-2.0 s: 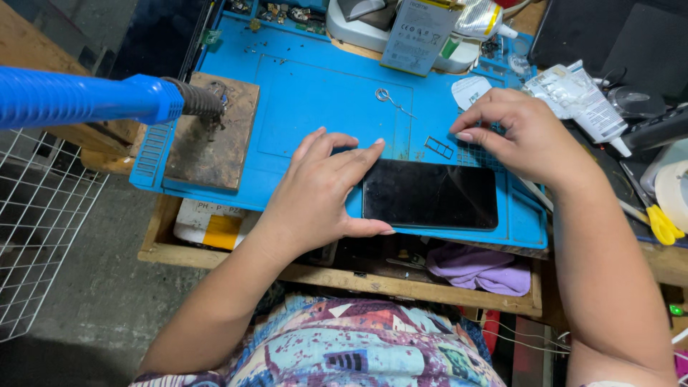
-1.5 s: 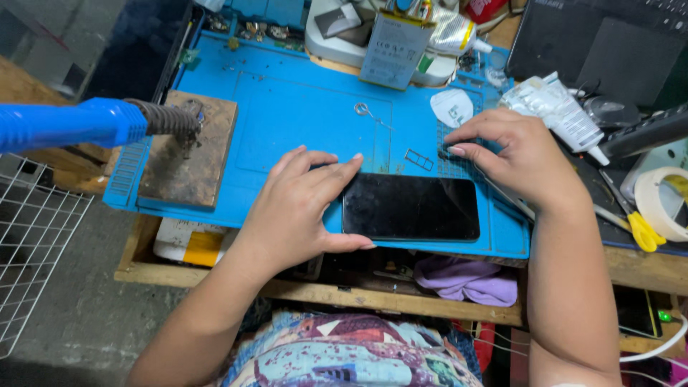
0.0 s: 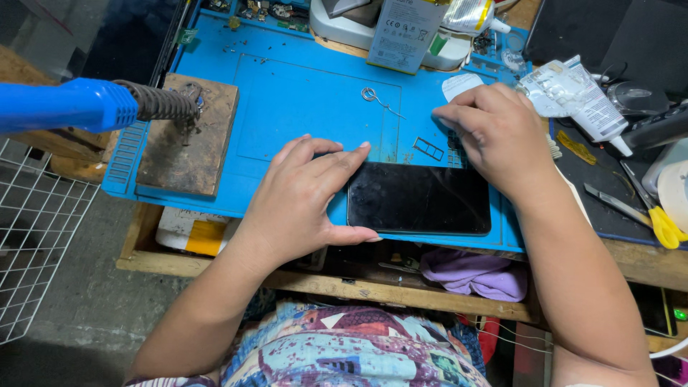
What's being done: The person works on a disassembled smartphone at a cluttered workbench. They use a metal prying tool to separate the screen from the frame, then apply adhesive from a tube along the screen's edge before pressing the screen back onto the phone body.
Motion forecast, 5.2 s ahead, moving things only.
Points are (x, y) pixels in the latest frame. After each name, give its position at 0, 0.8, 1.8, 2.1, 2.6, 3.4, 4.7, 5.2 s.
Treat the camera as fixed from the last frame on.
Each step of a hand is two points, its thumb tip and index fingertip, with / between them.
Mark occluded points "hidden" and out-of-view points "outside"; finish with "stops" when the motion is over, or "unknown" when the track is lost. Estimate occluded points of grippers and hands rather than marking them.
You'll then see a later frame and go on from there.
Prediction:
smartphone body with green frame: (418, 200) (419, 195) (412, 193) (419, 197) (420, 197) (419, 194) (432, 216) (359, 143)
black phone screen panel: (418, 199) (419, 194) (412, 191) (419, 194) (420, 193) (419, 190) (430, 214) (356, 143)
small SIM card tray: (428, 148) (425, 144) (499, 223) hidden hidden hidden hidden hidden
left hand: (373, 238)/(363, 145) (376, 238)/(373, 136) (381, 229)/(362, 128) (390, 235)/(361, 133) (389, 229)/(361, 137) (385, 230)/(359, 134) (396, 278)/(428, 180) (368, 165)/(372, 132)
right hand: (448, 123)/(439, 113) (429, 151)/(430, 137) (512, 203)/(510, 199) (434, 236)/(448, 201) (427, 220)/(439, 200) (472, 221)/(485, 198) (502, 213)/(492, 209) (459, 174)/(448, 151)

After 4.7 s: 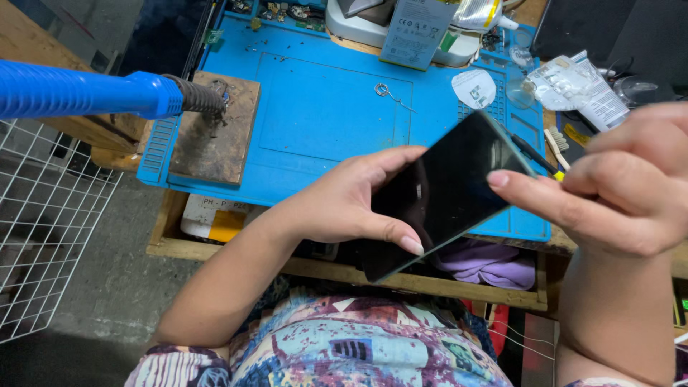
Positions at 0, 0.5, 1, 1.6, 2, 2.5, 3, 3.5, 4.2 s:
smartphone body with green frame: (446, 197) (376, 130) (362, 122) (363, 124) (367, 128) (368, 129) (369, 129) (369, 132) (363, 129)
black phone screen panel: (444, 195) (373, 130) (359, 123) (360, 125) (364, 129) stops
small SIM card tray: hidden hidden (417, 204) (454, 186) (454, 185) (453, 192) (447, 185) hidden hidden
left hand: (414, 248)/(443, 159) (386, 147)/(389, 117) (372, 139)/(381, 116) (375, 144)/(380, 115) (379, 147)/(381, 116) (380, 149)/(382, 120) (383, 150)/(380, 114) (386, 153)/(381, 116) (382, 151)/(383, 118)
right hand: (513, 187)/(504, 181) (471, 158)/(460, 137) (454, 192)/(443, 180) (472, 185)/(478, 180) (473, 200)/(479, 189) (480, 195)/(475, 187) (470, 183)/(484, 182) (447, 187)/(452, 177) (428, 198)/(441, 184)

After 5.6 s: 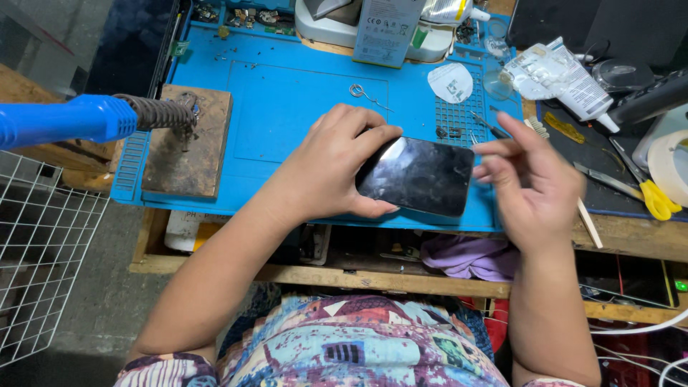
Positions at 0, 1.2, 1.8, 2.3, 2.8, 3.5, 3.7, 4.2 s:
black phone screen panel: (411, 175) (400, 173) (398, 172) (402, 169) (408, 164) (411, 160) (411, 159) (401, 151)
left hand: (389, 210)/(398, 131) (388, 210)/(390, 130) (387, 210)/(389, 131) (388, 211)/(390, 125) (393, 203)/(392, 122) (390, 200)/(396, 115) (386, 198)/(394, 115) (367, 203)/(359, 107)
right hand: (488, 157)/(502, 125) (473, 164)/(481, 173) (470, 179)/(484, 176) (475, 179)/(491, 183) (442, 228)/(499, 112) (415, 205)/(458, 101) (416, 204)/(449, 109) (422, 196)/(489, 85)

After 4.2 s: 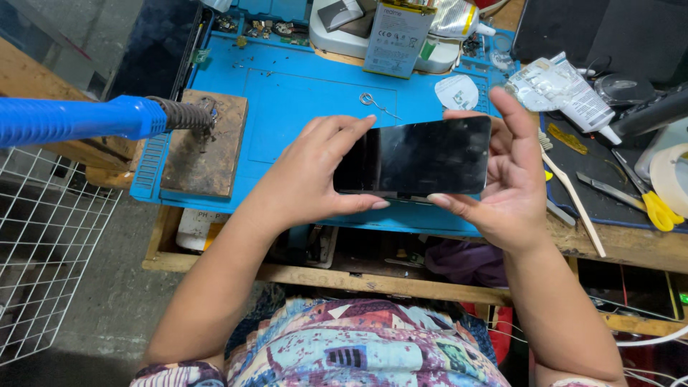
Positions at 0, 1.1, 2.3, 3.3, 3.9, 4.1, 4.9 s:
smartphone body with green frame: (411, 193) (397, 175) (455, 152) (400, 177) (404, 185) (405, 185) (399, 185)
black phone screen panel: (412, 158) (386, 169) (443, 145) (387, 174) (391, 182) stops
black smartphone with dark blue edge: (156, 62) (156, 62) (151, 53) (300, 56) (323, 81) (328, 92) (319, 97)
left hand: (378, 207)/(373, 116) (376, 196)/(360, 133) (373, 189)/(371, 134) (369, 205)/(361, 138) (374, 210)/(366, 144) stops
right hand: (431, 202)/(496, 98) (215, 47)/(213, 24) (157, 36)/(160, 26) (290, 23)/(270, 13) (304, 57)/(283, 41) (314, 68)/(289, 56) (326, 81)/(286, 46)

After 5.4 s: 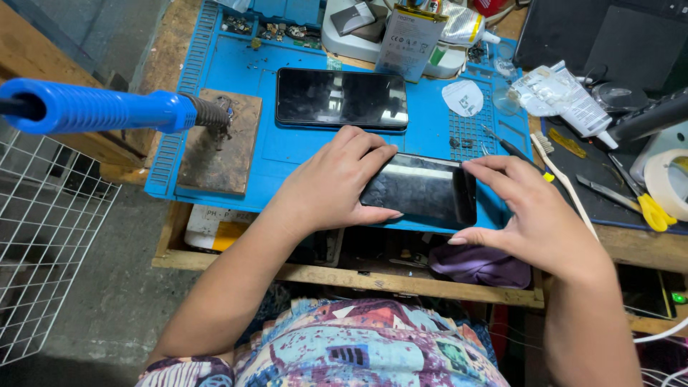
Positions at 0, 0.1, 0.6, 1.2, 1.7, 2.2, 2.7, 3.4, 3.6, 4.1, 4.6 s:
black phone screen panel: (414, 188) (413, 187) (425, 174) (398, 146) (387, 130) (373, 133) (352, 134) (348, 128) (350, 128) (356, 128) (368, 127)
left hand: (397, 216)/(392, 148) (396, 216)/(391, 148) (382, 211)/(394, 135) (374, 209)/(380, 127) (369, 209)/(377, 126) (365, 216)/(378, 126) (363, 217)/(380, 124) (365, 214)/(379, 123) (364, 213)/(379, 122) (369, 206)/(376, 123) (376, 211)/(383, 120)
right hand: (456, 242)/(465, 165) (455, 233)/(468, 167) (464, 217)/(513, 127) (512, 157)/(540, 114) (542, 182)/(560, 158) (536, 179)/(546, 164) (537, 177)/(545, 164) (537, 177)/(545, 164) (540, 177)/(547, 166) (557, 175)/(574, 167) (540, 175)/(555, 168)

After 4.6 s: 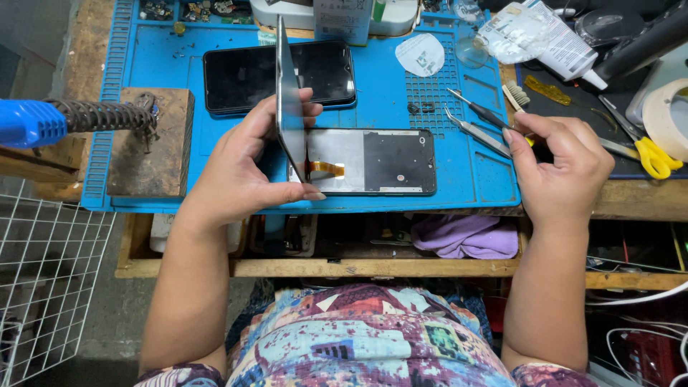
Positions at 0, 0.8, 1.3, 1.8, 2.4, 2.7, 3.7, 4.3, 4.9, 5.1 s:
black phone screen panel: (290, 105) (301, 102) (302, 104) (300, 105) (290, 106) (289, 104) (295, 107) (300, 108) stops
right hand: (510, 132)/(524, 122) (530, 140)/(537, 133) (425, 206)/(409, 191) (410, 201)/(404, 188) (412, 197)/(405, 185) (409, 198)/(403, 185) (407, 198)/(409, 191) (410, 202)/(403, 192) (410, 200)/(409, 194) (411, 200)/(410, 194)

